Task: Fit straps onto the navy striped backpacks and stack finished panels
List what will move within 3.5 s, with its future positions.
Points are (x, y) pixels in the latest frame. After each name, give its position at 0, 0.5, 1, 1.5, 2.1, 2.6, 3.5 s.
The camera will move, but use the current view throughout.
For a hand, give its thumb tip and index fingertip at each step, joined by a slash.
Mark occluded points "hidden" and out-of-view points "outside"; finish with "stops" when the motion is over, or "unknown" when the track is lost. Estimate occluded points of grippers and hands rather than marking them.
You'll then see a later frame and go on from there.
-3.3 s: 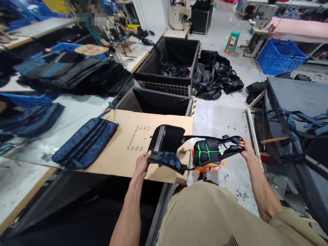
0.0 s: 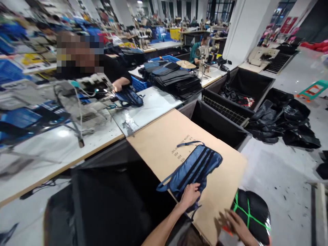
navy striped backpack: (195, 169) (247, 219) outside outside (266, 233) (263, 237) outside
left hand: (198, 193)/(201, 184) (233, 224)/(233, 211) (230, 204)/(224, 194) (241, 189)/(246, 193) (263, 216)/(250, 203) (259, 219)/(248, 208) (213, 187)/(209, 187)

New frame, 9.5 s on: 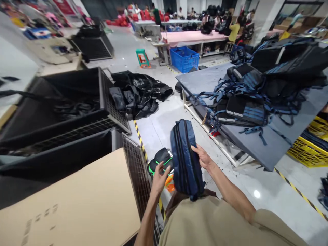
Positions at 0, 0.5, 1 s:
navy striped backpack: (186, 159) (186, 133) (162, 66)
left hand: (170, 165)/(165, 162) (193, 150)/(193, 151) (189, 134)/(189, 134)
right hand: (190, 147)/(187, 145) (191, 141)/(191, 142) (185, 120)/(187, 124)

